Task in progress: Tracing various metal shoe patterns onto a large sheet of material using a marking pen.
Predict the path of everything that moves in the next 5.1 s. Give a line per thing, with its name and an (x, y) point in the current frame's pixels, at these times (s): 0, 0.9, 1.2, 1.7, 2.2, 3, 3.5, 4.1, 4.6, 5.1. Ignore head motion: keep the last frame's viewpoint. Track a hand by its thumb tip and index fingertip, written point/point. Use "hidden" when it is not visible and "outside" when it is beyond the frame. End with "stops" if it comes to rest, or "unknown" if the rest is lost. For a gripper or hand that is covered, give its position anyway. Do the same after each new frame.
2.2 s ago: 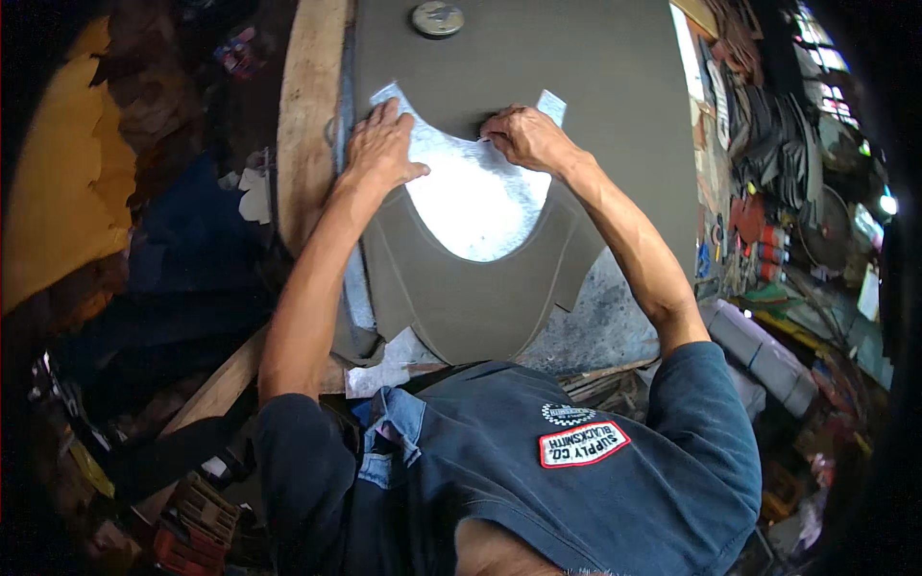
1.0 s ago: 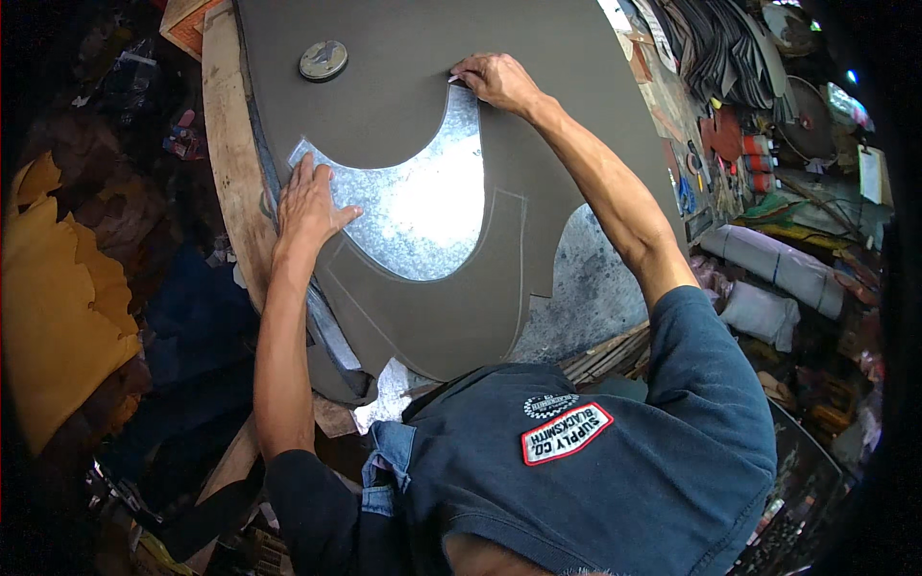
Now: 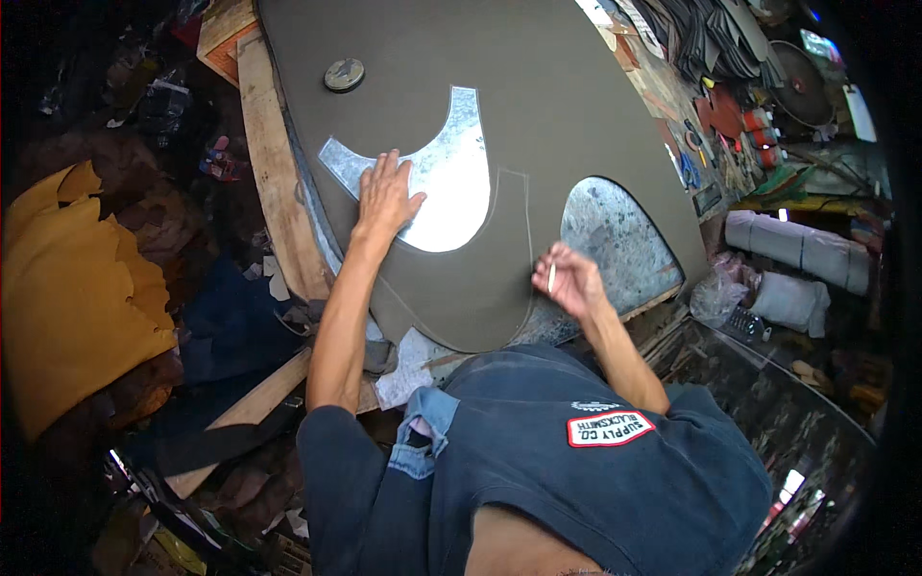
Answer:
U-shaped metal shoe pattern: (447, 194) (499, 90) (581, 129) (641, 135) (637, 187) (637, 187) (637, 187) (637, 187) (637, 187) (627, 191)
large olive-grey sheet: (432, 101) (432, 101) (432, 101) (432, 101) (520, 90) (497, 108) (506, 108) (504, 135) (499, 142) (499, 142)
left hand: (416, 197)/(403, 162) (415, 112)/(414, 110) (521, 161)/(527, 157) (603, 159)/(603, 159) (407, 310)/(385, 312) (366, 269)/(333, 272) (352, 285)/(313, 272) (364, 309)/(327, 297) (514, 269)/(492, 247) (533, 276)/(519, 257)
right hand: (557, 257)/(554, 251) (572, 318)/(558, 302) (630, 246)/(621, 227) (666, 193)/(658, 182) (681, 220)/(682, 208) (695, 240)/(695, 246) (689, 268)/(689, 272) (692, 280)/(692, 283) (657, 238)/(669, 218) (636, 229)/(644, 211)

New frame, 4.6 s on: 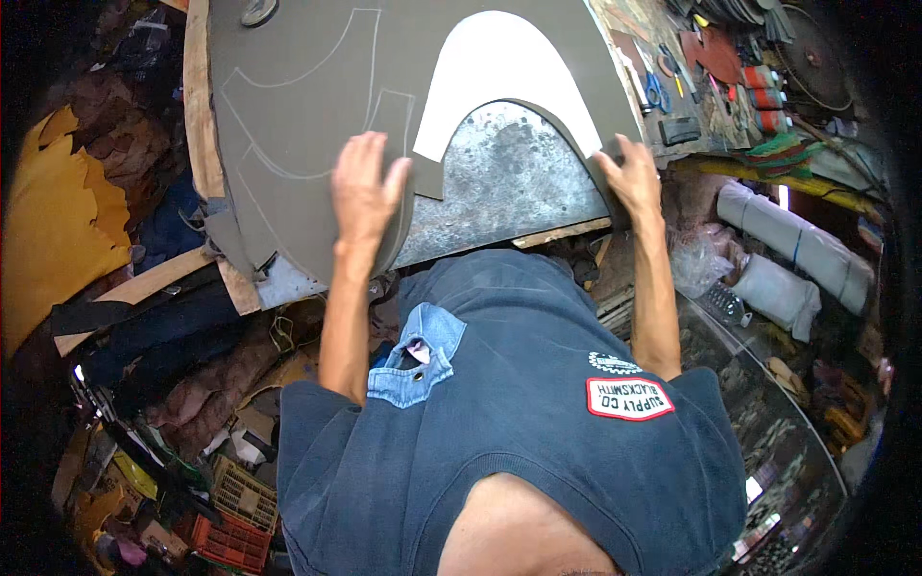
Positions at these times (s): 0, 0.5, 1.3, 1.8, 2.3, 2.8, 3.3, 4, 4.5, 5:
U-shaped metal shoe pattern: (498, 58) (497, 54) (485, 58) (494, 54) (490, 54) (475, 57) (485, 56) (482, 56) (493, 56) (493, 56)
white marking pen: hidden hidden hidden hidden hidden hidden hidden (587, 172) (522, 217) (510, 200)
left hand: (396, 164)/(372, 138) (427, 176)/(409, 153) (427, 179)/(401, 159) (425, 181)/(401, 159) (425, 183)/(401, 162) (427, 184)/(397, 159) (429, 186)/(402, 160) (407, 135)/(416, 116) (405, 143)/(415, 120) (412, 160)/(416, 119)
right hand: (602, 156)/(624, 139) (574, 142)/(588, 123) (579, 156)/(593, 135) (578, 153)/(592, 133) (578, 156)/(592, 135) (580, 154)/(593, 133) (580, 154)/(595, 134) (601, 161)/(601, 142) (520, 176)/(507, 181) (581, 155)/(600, 137)

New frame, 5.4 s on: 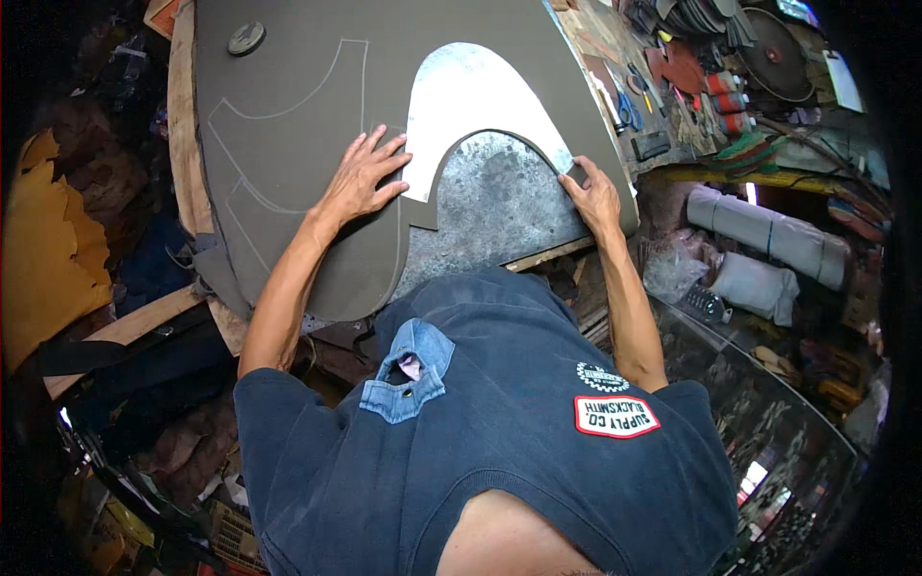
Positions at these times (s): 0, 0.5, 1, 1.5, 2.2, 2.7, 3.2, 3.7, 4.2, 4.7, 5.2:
white marking pen: (491, 214) (477, 198) (408, 191) (433, 201) (436, 198) (454, 141) (551, 140) (568, 111) (399, 144) (420, 60) (500, 62)
left hand: (405, 191)/(407, 155) (406, 171)/(412, 145) (410, 175)/(417, 139) (409, 179)/(417, 141) (413, 179)/(414, 146) (412, 184)/(419, 148) (481, 124)/(468, 109) (523, 138)/(491, 103) (519, 120)/(480, 95) (531, 142)/(482, 99) (527, 143)/(480, 98)
right hand: (562, 179)/(579, 160) (486, 187)/(476, 180) (420, 192)/(417, 186) (440, 203)/(438, 197) (447, 191)/(441, 186) (464, 137)/(458, 135) (554, 141)/(550, 135) (568, 114)/(562, 110) (404, 132)/(393, 134) (429, 53)/(421, 52) (508, 62)/(501, 58)

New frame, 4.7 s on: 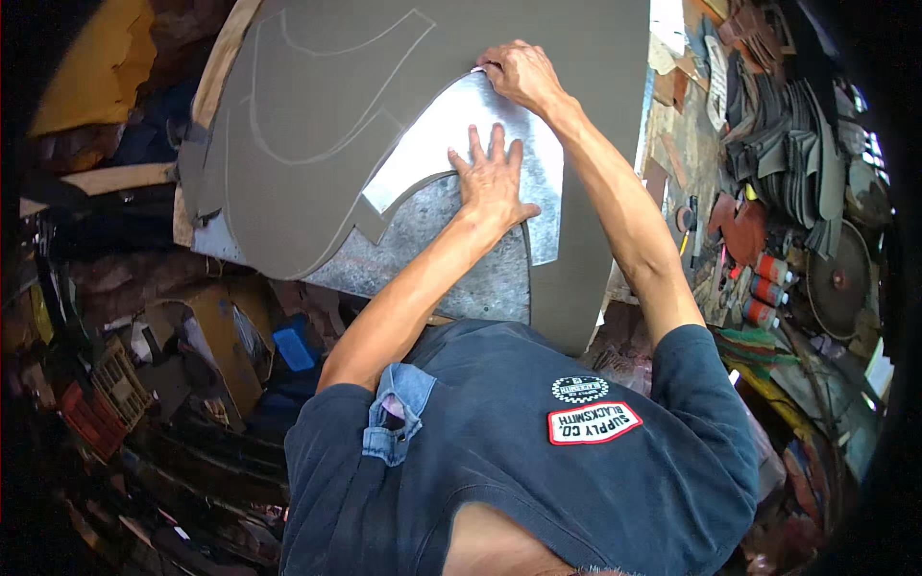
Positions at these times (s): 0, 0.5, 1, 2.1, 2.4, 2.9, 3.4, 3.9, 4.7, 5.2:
U-shaped metal shoe pattern: (484, 115) (484, 115) (484, 115) (504, 124) (502, 124) (515, 130) (557, 17) (525, 25) stops
white marking pen: (478, 69) (559, 116) (560, 261) (477, 292) (451, 305) (537, 303) (512, 295) hidden hidden hidden
large olive-grey sheet: (444, 50) (444, 50) (444, 50) (444, 50) (444, 50) (444, 50) (444, 50) (444, 50) (399, 67) (395, 83)
left hand: (533, 212)/(514, 142) (528, 210)/(512, 140) (528, 203)/(510, 135) (490, 175)/(479, 118) (410, 207)/(396, 155) (419, 183)/(412, 137) (430, 48)/(453, 40) (368, 63)/(364, 41) (242, 128)/(227, 109) (240, 125)/(229, 116)
right hand: (490, 67)/(485, 62) (566, 121)/(563, 113) (565, 271)/(566, 261) (478, 297)/(476, 293) (466, 282)/(453, 296) (537, 301)/(544, 281) (534, 284)/(515, 274) (527, 278)/(510, 272) (616, 272)/(625, 265) (607, 293)/(619, 290)

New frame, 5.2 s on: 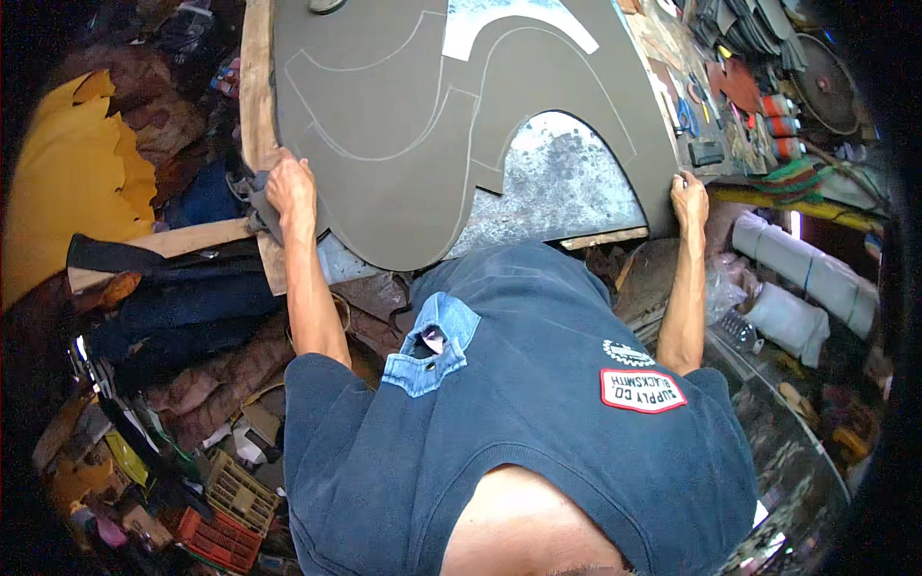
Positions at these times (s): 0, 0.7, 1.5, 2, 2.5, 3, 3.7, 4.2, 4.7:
U-shaped metal shoe pattern: (507, 7) (507, 7) (507, 7) (511, 41) (514, 64) (513, 55) stops
large olive-grey sheet: (439, 72) (436, 37) (443, 118) stops
left hand: (304, 160)/(287, 157) (308, 146)/(289, 147) (301, 233)/(289, 238) (446, 146)/(421, 122) (466, 166)/(445, 143) (467, 163)/(440, 141) (466, 163)/(444, 139) (471, 163)/(445, 138) (475, 162)/(446, 133)
right hand: (676, 174)/(682, 171) (674, 177)/(679, 172) (672, 259)/(674, 257) (592, 112)/(605, 90) (599, 142)/(610, 114) (602, 148)/(614, 126) (600, 134)/(612, 117) stops

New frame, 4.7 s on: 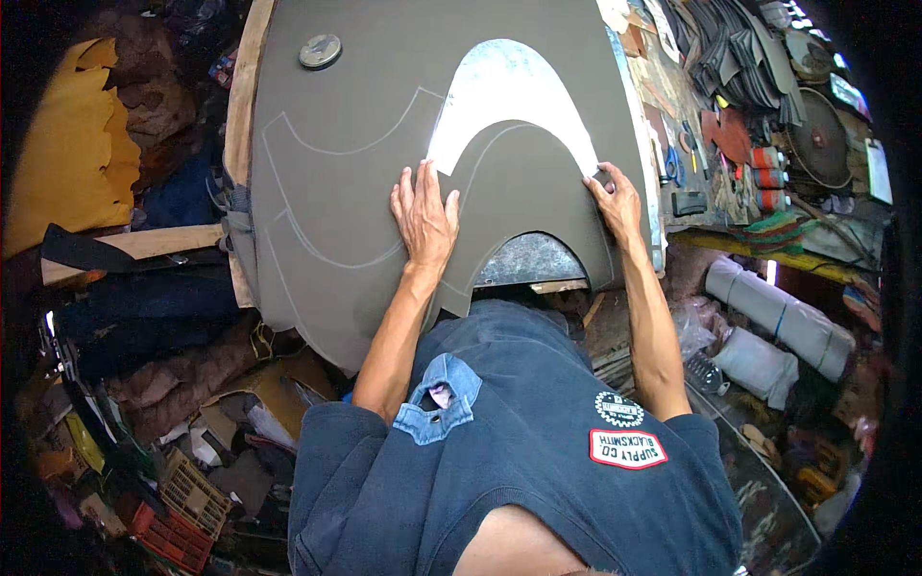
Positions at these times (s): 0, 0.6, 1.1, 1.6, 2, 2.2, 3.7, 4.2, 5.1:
white marking pen: hidden hidden hidden hidden hidden hidden (453, 162) (433, 162) (466, 151)
left hand: (453, 195)/(428, 163) (451, 195)/(428, 162) (453, 198)/(425, 162) (454, 198)/(428, 163) (456, 198)/(427, 163) (453, 199)/(426, 163) (441, 144)/(450, 114) (443, 143)/(453, 113) (435, 151)/(449, 113)
right hand: (588, 181)/(602, 167) (584, 178)/(600, 165) (588, 178)/(602, 163) (588, 177)/(602, 164) (589, 178)/(603, 164) (589, 179)/(602, 165) (452, 166)/(454, 160) (438, 162)/(438, 154) (474, 149)/(472, 147)

